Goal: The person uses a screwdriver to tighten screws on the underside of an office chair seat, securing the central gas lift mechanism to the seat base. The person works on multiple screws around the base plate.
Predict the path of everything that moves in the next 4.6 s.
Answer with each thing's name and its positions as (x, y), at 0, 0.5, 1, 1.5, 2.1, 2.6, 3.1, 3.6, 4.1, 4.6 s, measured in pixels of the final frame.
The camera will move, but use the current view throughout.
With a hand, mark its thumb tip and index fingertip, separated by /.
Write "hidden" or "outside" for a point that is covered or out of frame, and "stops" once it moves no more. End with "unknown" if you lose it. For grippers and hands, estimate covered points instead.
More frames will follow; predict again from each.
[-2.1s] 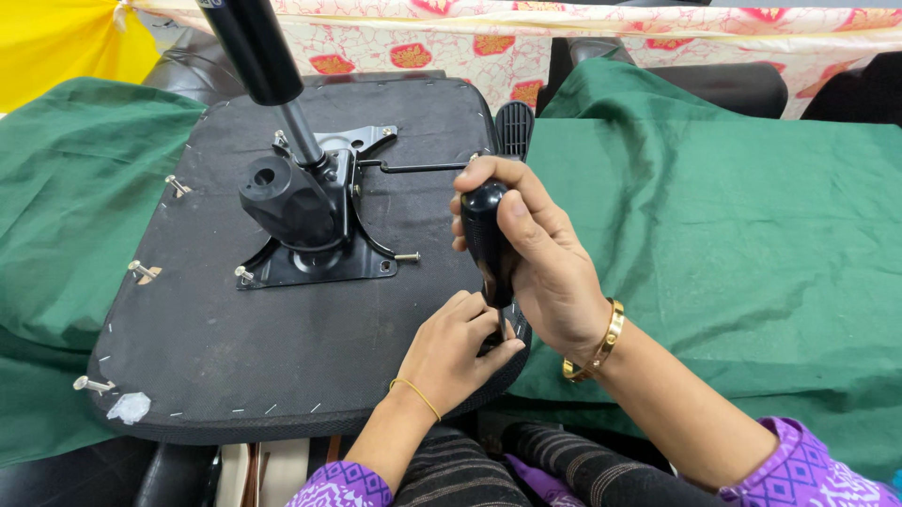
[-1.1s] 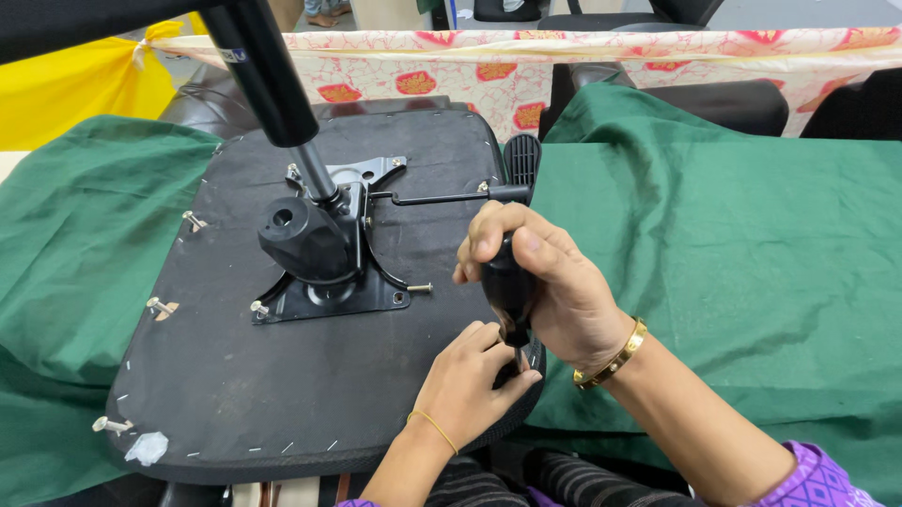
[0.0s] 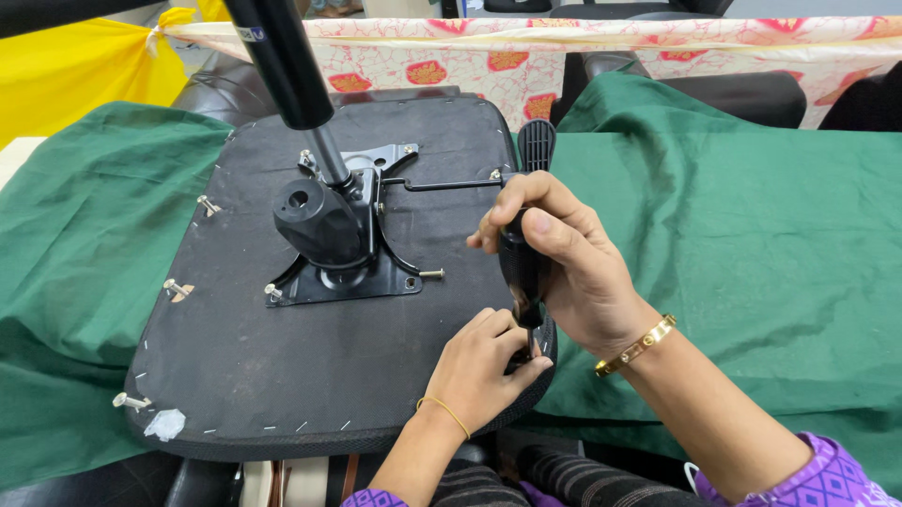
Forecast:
black-handled screwdriver: (523, 277) (522, 287) (526, 284) (527, 285) (536, 277) (532, 278) (545, 279) (514, 285) (540, 271) (537, 271)
right hand: (534, 220)/(506, 221) (531, 207)/(492, 254) (534, 236)/(511, 240) (537, 208)/(507, 233) (574, 219)/(526, 224) (550, 237)/(529, 241) (582, 219)/(549, 247) (510, 235)/(490, 253) (556, 206)/(532, 223) (553, 191)/(531, 240)

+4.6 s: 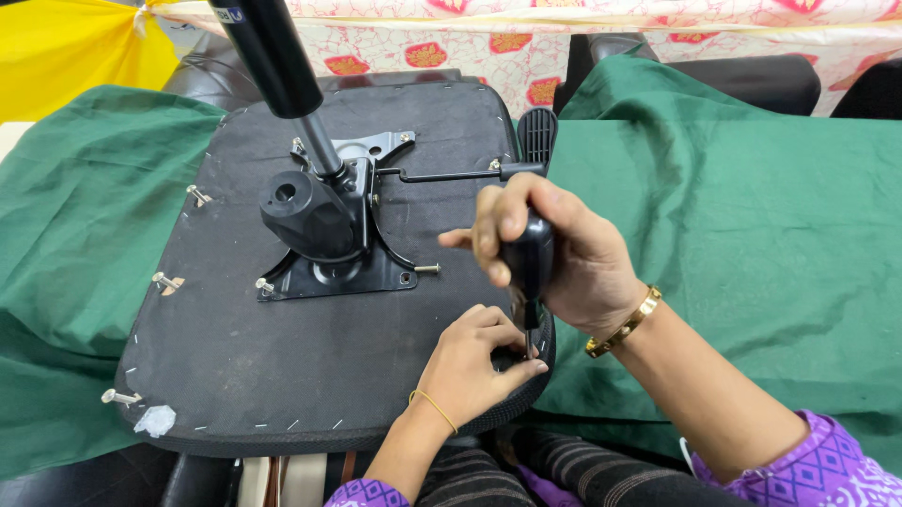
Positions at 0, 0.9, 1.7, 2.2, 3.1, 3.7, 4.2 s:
black-handled screwdriver: (527, 273) (544, 262) (518, 274) (524, 272) (530, 266) (543, 265) (527, 267)
right hand: (544, 188)/(520, 240) (588, 171)/(530, 211) (531, 207)/(496, 207) (522, 199)/(499, 217) (573, 177)/(513, 194) (595, 172)/(523, 200) (569, 181)/(505, 199)

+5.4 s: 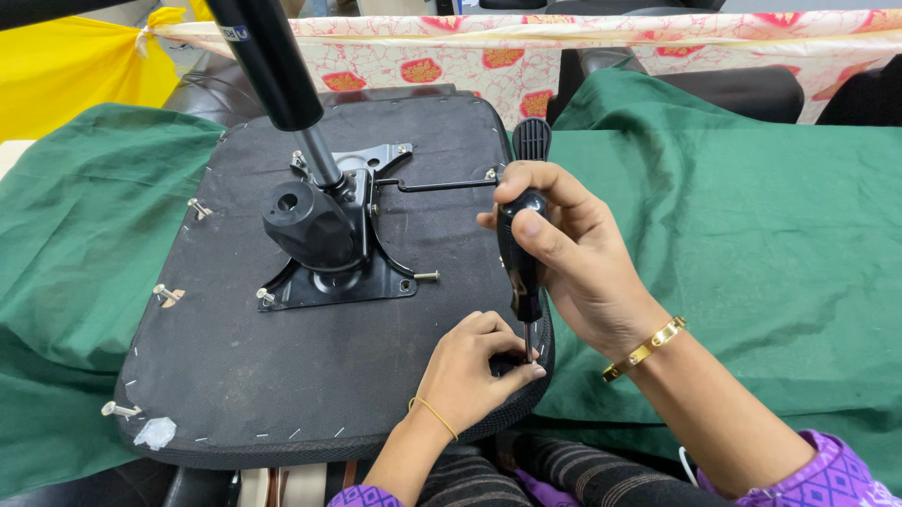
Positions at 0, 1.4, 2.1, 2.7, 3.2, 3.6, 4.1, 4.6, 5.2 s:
right hand: (528, 211)/(505, 195) (557, 214)/(501, 200) (559, 199)/(504, 211) (563, 201)/(505, 216) (576, 175)/(513, 174) (527, 218)/(509, 201) (567, 208)/(514, 202) (572, 173)/(526, 201) (560, 197)/(520, 208)

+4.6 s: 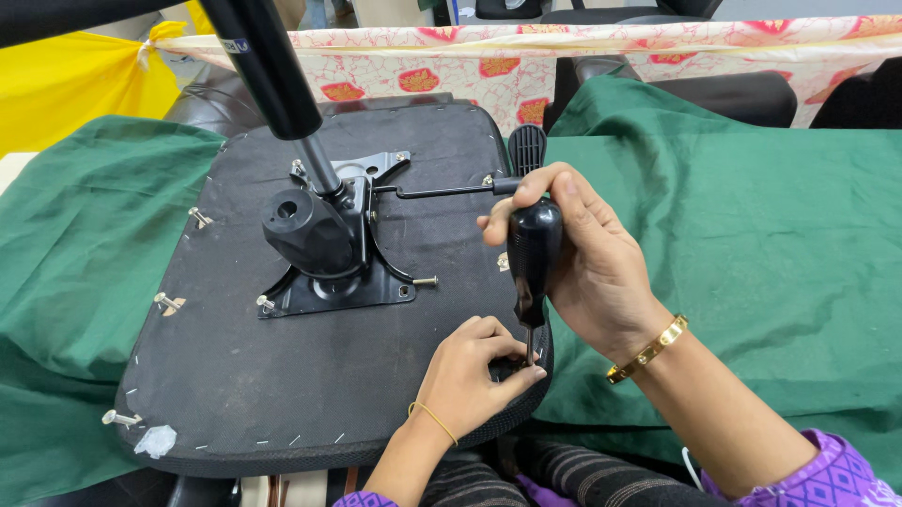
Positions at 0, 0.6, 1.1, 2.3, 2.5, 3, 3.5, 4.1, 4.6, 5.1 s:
black-handled screwdriver: (531, 270) (532, 274) (547, 264) (524, 275) (534, 272) (514, 282) (525, 274) (536, 267) (518, 276) (516, 277)
right hand: (568, 176)/(523, 204) (556, 199)/(517, 211) (599, 186)/(522, 222) (539, 210)/(501, 227) (563, 195)/(521, 229) (519, 227)/(479, 249) (545, 209)/(504, 229) (562, 195)/(509, 210) (528, 212)/(502, 217) (517, 237)/(502, 220)

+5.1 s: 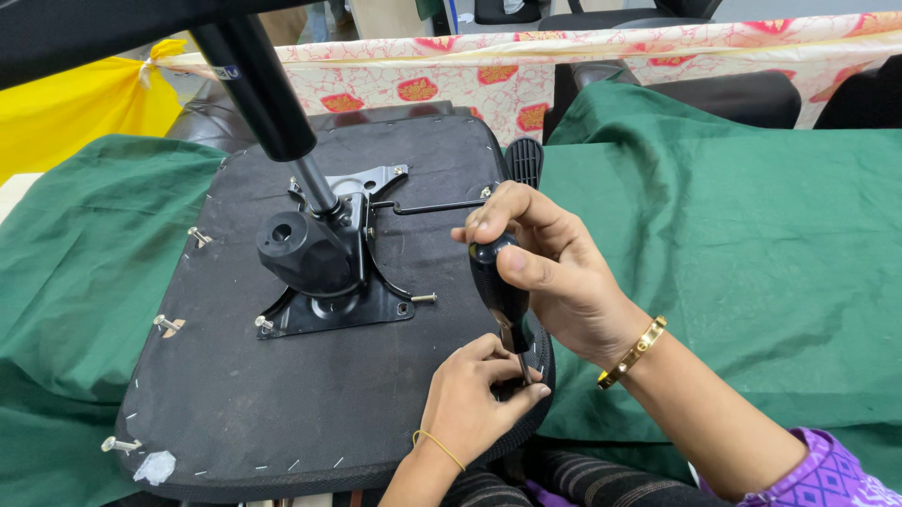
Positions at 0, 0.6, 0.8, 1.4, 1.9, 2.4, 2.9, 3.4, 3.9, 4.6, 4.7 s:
black-handled screwdriver: (505, 300) (509, 306) (517, 308) (505, 306) (522, 295) (523, 291) (510, 297) (506, 284) (510, 299) (507, 290) (504, 292)
right hand: (504, 260)/(490, 242) (527, 262)/(500, 264) (539, 258)/(506, 269) (514, 274)/(475, 263) (555, 244)/(504, 252) (535, 235)/(505, 240) (517, 226)/(501, 266) (480, 225)/(479, 241) (520, 233)/(495, 263) (484, 242)/(486, 247) (476, 256)/(461, 245)

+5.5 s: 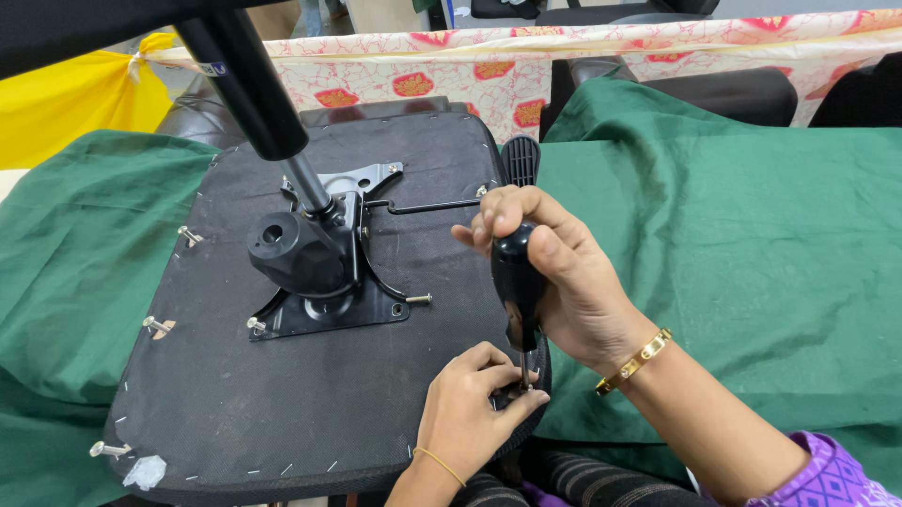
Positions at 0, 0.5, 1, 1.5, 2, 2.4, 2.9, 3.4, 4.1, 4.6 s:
black-handled screwdriver: (520, 293) (512, 316) (499, 316) (511, 297) (519, 300) (521, 316) (526, 308) (517, 318) (519, 310) (509, 305)
right hand: (544, 234)/(506, 238) (532, 247)/(504, 299) (512, 319)/(478, 302) (513, 238)/(484, 242) (540, 245)/(506, 233) (555, 248)/(510, 269) (549, 254)/(521, 241) (555, 231)/(510, 275) (551, 209)/(501, 267) (535, 239)/(492, 232)

